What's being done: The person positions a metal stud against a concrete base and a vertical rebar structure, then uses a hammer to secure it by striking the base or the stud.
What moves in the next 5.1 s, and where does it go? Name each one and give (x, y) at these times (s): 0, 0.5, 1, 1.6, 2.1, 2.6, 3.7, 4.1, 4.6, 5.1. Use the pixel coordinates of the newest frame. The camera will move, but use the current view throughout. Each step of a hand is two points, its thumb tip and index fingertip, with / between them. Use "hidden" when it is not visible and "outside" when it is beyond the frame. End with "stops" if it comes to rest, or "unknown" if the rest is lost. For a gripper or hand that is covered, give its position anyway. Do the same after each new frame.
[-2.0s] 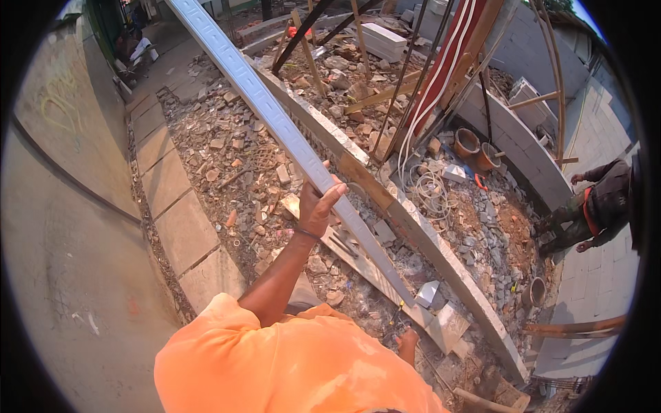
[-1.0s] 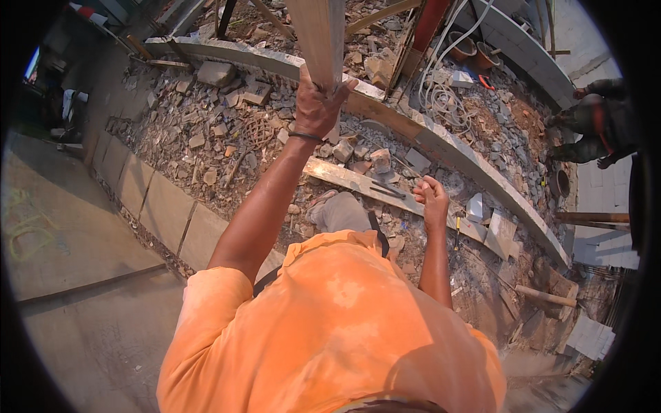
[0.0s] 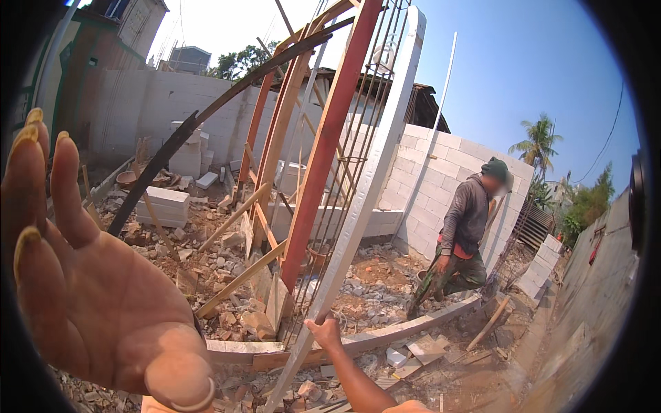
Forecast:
long silver metal stud: (364, 201) (379, 200) (391, 242) (361, 317) (339, 266) (307, 204) (368, 151) (346, 192) (305, 251) (292, 256)
left hand: (136, 380)/(51, 279) (37, 195)/(33, 136) (208, 293)/(202, 273) (258, 383)/(262, 369) (278, 316)/(294, 299) (277, 279)/(285, 268) (302, 268)/(305, 256) (298, 264)/(298, 255) (300, 261)/(302, 256) (295, 257)/(292, 255)
right hand: (302, 321)/(312, 313) (298, 329)/(312, 325) (315, 340)/(328, 335) (322, 306)/(339, 305) unknown

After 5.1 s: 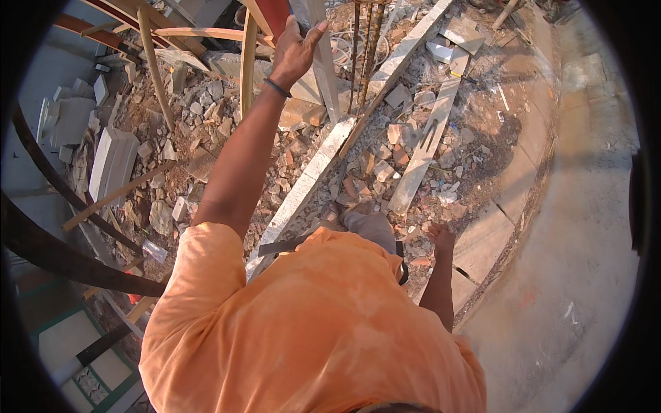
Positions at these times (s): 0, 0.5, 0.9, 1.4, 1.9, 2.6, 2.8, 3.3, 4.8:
long silver metal stud: (313, 26) outside outside hidden hidden outside outside (332, 11) (336, 3)
left hand: (324, 25)/(305, 24) (328, 21)/(301, 15) (323, 49)/(300, 28) (334, 58)/(320, 41) (345, 81)/(341, 55) (335, 77)/(334, 55) (336, 81)/(336, 61) (334, 81)/(332, 63) (339, 81)/(335, 57)
right hand: (442, 224)/(440, 220) (424, 165)/(420, 163) (383, 43)/(382, 29) outside outside outside outside outside outside

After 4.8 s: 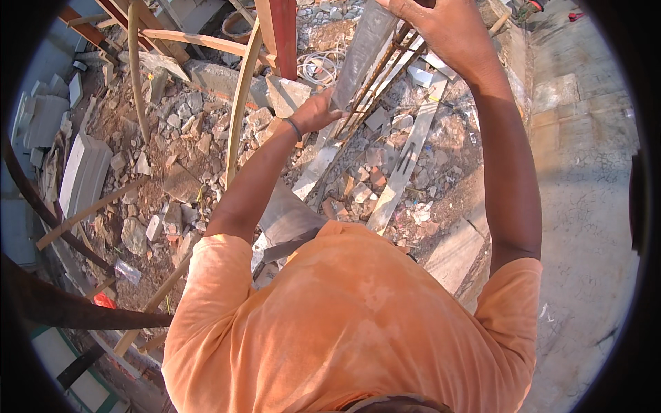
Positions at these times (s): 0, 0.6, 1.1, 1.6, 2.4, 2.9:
long silver metal stud: (369, 41) (361, 43) (392, 22) (399, 66) (374, 41) (350, 55)
left hand: (344, 114)/(340, 88) (342, 112)/(335, 92) (345, 117)/(339, 94) (347, 131)/(328, 115) (327, 139)/(321, 122) (327, 137)/(319, 122)
right hand: outside outside outside (447, 8)/outside outside outside

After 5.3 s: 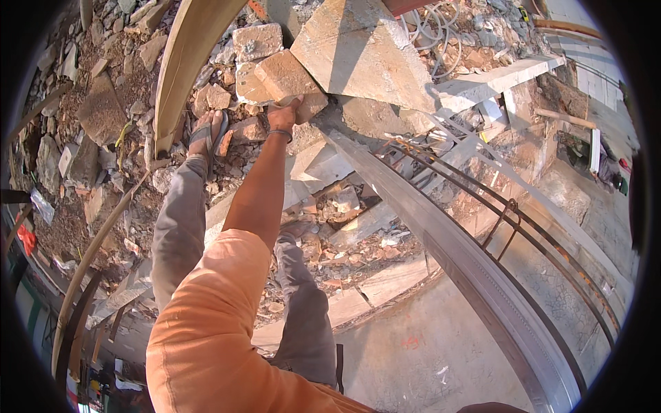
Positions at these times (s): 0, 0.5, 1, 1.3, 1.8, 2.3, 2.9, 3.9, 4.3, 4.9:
long silver metal stud: hidden hidden (490, 279) (556, 348) hidden (620, 257) hidden hidden hidden (240, 355)
tan broken brick chunk: (290, 83) (236, 97) (234, 77) (220, 81) stops
left hand: (300, 95)/(291, 101) (233, 97)/(229, 102) (218, 73)/(214, 81) (269, 96)/(269, 95) (517, 319)/(544, 285) (525, 319)/(547, 278) (540, 323)/(560, 265) (508, 352)/(487, 339) (495, 346)/(454, 351) unknown

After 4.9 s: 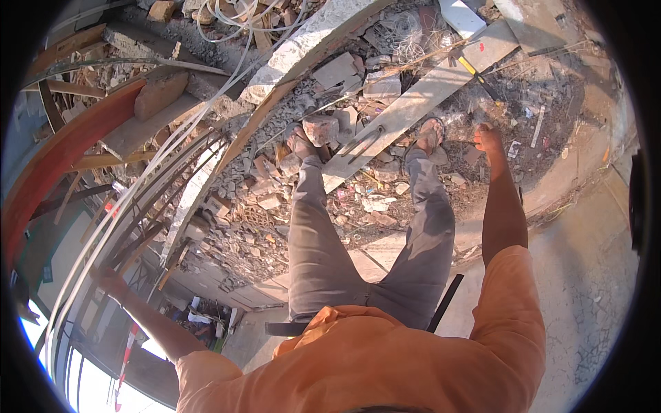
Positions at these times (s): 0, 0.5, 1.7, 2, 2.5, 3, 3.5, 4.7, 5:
long silver metal stud: (129, 232) (117, 240) (85, 202) (51, 219) hidden (25, 209) (50, 292) (69, 261) (22, 235)
yellow and black claw hammer: (471, 70) (477, 72) (365, 274) (337, 291) (120, 398) hidden hidden (80, 373) (90, 383)
left hand: (102, 264)/(94, 261) (100, 270)/(91, 261) (114, 203)/(95, 202) (103, 227)/(96, 217) (116, 227)/(101, 208) (116, 230)/(101, 212) (117, 230)/(102, 212) (153, 189)/(147, 171) (156, 192)/(149, 174)
right hand: (480, 128)/(478, 129) (491, 89)/(495, 88) (387, 257)/(385, 262) (368, 275)/(369, 281) (116, 362)/(115, 366) (70, 353)/(62, 354) (64, 355)/(58, 360) (62, 352)/(56, 360) (89, 361)/(84, 365)

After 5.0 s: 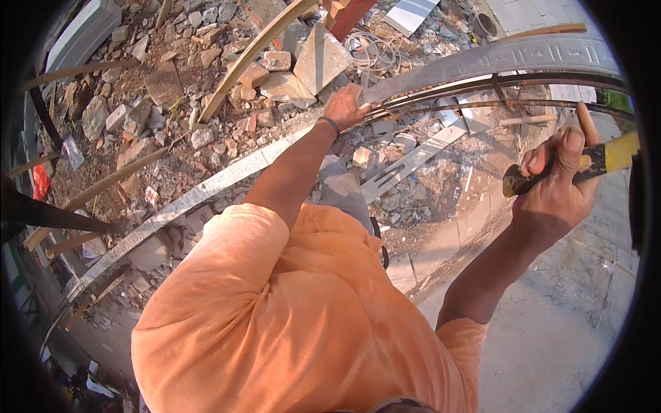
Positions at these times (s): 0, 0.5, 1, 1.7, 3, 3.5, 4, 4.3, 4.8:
long silver metal stud: (506, 57) (496, 91) (386, 101) (387, 92) (497, 52) (463, 5) (411, 40) (395, 36) (395, 42)
yellow and black claw hammer: (604, 157) (310, 63) (304, 80) (311, 82) (471, 157) (528, 118) (469, 103) (467, 103) (491, 46)
left hand: (372, 107)/(363, 92) (384, 112)/(374, 96) (389, 113)/(376, 98) (381, 105)/(369, 96) (365, 107)/(361, 88) (359, 105)/(352, 89) (357, 101)/(351, 83) (350, 100)/(341, 83) (345, 105)/(338, 86)
right hand: (576, 143)/(580, 126) (331, 79)/(338, 83) (312, 80)/(319, 82) (322, 82)/(329, 83) (419, 141)/(436, 140) (465, 69)/(511, 90) (475, 18)/(510, 31) (486, 5)/(503, 16) (465, 4)/(490, 8)

